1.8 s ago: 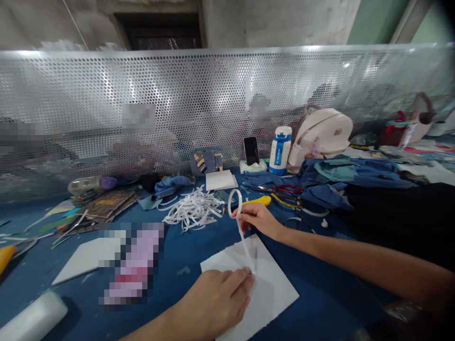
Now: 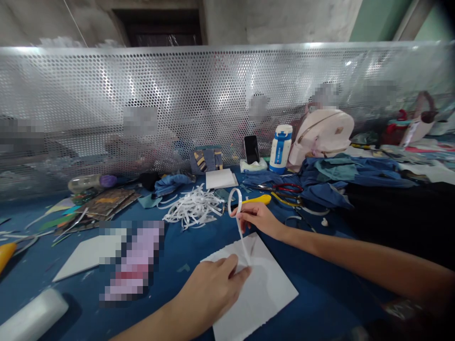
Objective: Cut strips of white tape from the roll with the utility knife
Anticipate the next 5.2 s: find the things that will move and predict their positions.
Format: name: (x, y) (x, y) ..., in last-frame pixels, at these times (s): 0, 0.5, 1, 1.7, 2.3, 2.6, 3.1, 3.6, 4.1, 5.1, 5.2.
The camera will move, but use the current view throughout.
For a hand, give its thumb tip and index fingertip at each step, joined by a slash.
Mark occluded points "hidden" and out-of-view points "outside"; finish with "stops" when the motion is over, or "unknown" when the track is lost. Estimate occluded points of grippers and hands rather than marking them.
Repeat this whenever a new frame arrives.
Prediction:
thin white tape roll: (235, 202) (234, 204) (233, 205) (229, 208) (221, 211) (226, 211) (231, 208) (231, 209) (233, 209) (218, 210) (216, 212)
left hand: (233, 281)/(250, 271) (230, 270)/(247, 261) (228, 266)/(243, 255) (231, 262)/(241, 247) (229, 258)/(237, 246) (230, 258)/(240, 247) (230, 259)/(237, 250) (231, 259)/(235, 252) (231, 258)/(237, 253) (232, 261)/(242, 256) (232, 261)/(242, 256)
right hand: (236, 215)/(232, 218) (236, 216)/(231, 219) (234, 220)/(230, 220) (232, 223)/(228, 225) (232, 231)/(228, 226) (231, 228)/(231, 227) (233, 222)/(233, 224) (238, 225)/(233, 227) (241, 227)/(236, 231) (236, 240)/(229, 203) (237, 242)/(229, 203)

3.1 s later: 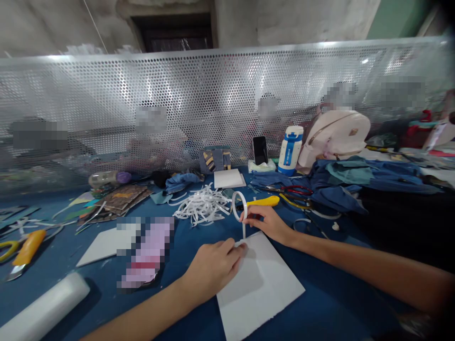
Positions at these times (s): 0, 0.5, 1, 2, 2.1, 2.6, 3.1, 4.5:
thin white tape roll: (240, 207) (241, 207) (242, 208) (227, 208) (225, 210) (226, 219) stops
left hand: (238, 257)/(244, 248) (238, 257)/(243, 250) (239, 256)/(244, 252) (240, 258)/(249, 255) (240, 258)/(250, 255) (241, 260)/(250, 255) (240, 261)/(251, 253) (239, 265)/(254, 255)
right hand: (242, 221)/(241, 223) (247, 224)/(242, 226) (250, 225)/(245, 229) (244, 238)/(238, 202) (245, 240)/(237, 202) (242, 240)/(234, 207) (242, 239)/(233, 209) (243, 239)/(232, 214)

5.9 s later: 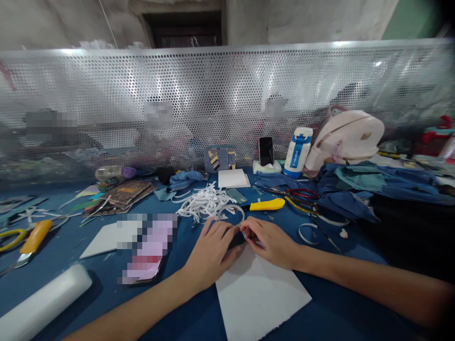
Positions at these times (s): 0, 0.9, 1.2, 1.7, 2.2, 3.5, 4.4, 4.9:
thin white tape roll: (232, 214) (234, 216) (233, 217) (233, 213) (233, 219) (236, 225) (234, 221) (232, 219)
yellow and black utility knife: (267, 206) (267, 203) (272, 189) (272, 187) (281, 197) (272, 208) (273, 209) (275, 210)
left hand: (237, 247)/(241, 235) (230, 226)/(228, 226) (224, 225)/(226, 227) (223, 216)/(231, 219) (229, 221)/(244, 221) (251, 257)/(244, 210) (250, 255)/(247, 211) (250, 255)/(249, 212)
right hand: (252, 241)/(241, 234) (275, 208)/(269, 202) (275, 189)/(275, 187) (270, 185)/(269, 190) (262, 201)/(259, 199) (255, 218)/(257, 218) (255, 220)/(258, 222) (253, 226)/(261, 227)

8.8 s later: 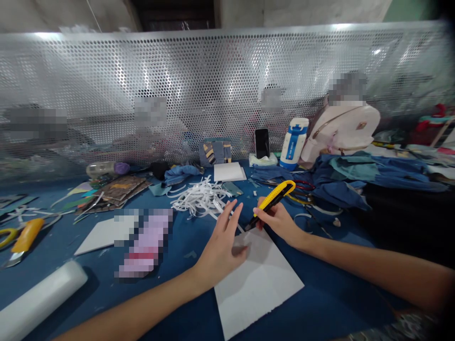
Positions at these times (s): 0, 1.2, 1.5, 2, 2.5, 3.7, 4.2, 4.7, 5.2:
yellow and black utility knife: (272, 201) (270, 204) (273, 203) (273, 202) (280, 204) (278, 205) (285, 197) (270, 188) (257, 195)
left hand: (243, 245)/(245, 206) (243, 245)/(246, 206) (243, 246)/(246, 206) (243, 245)/(246, 207) (242, 246)/(244, 205) (242, 244)/(244, 205) (242, 245)/(244, 205) (233, 232)/(251, 205) (236, 231)/(254, 207)
right hand: (249, 212)/(260, 215) (247, 217)/(258, 219) (249, 217)/(260, 219) (248, 218)/(259, 219) (250, 216)/(260, 218) (247, 219)/(257, 221) (256, 201)/(261, 208) (264, 194)/(280, 199) (257, 206)/(251, 210)

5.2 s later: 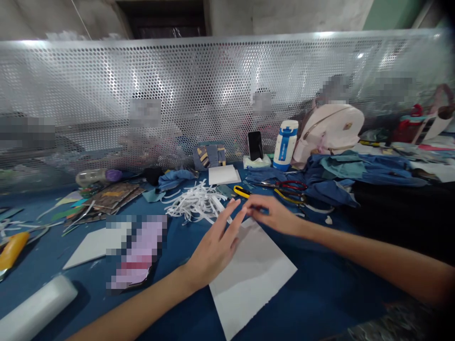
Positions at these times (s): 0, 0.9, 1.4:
thin white tape roll: (220, 208) (225, 225) hidden
white square board: (247, 274) (243, 288) (243, 289)
left hand: (231, 234)/(246, 210) (224, 234)/(238, 205) (228, 236)/(243, 210)
right hand: (250, 208)/(245, 212) (237, 237)/(232, 236) (319, 223)/(306, 217)

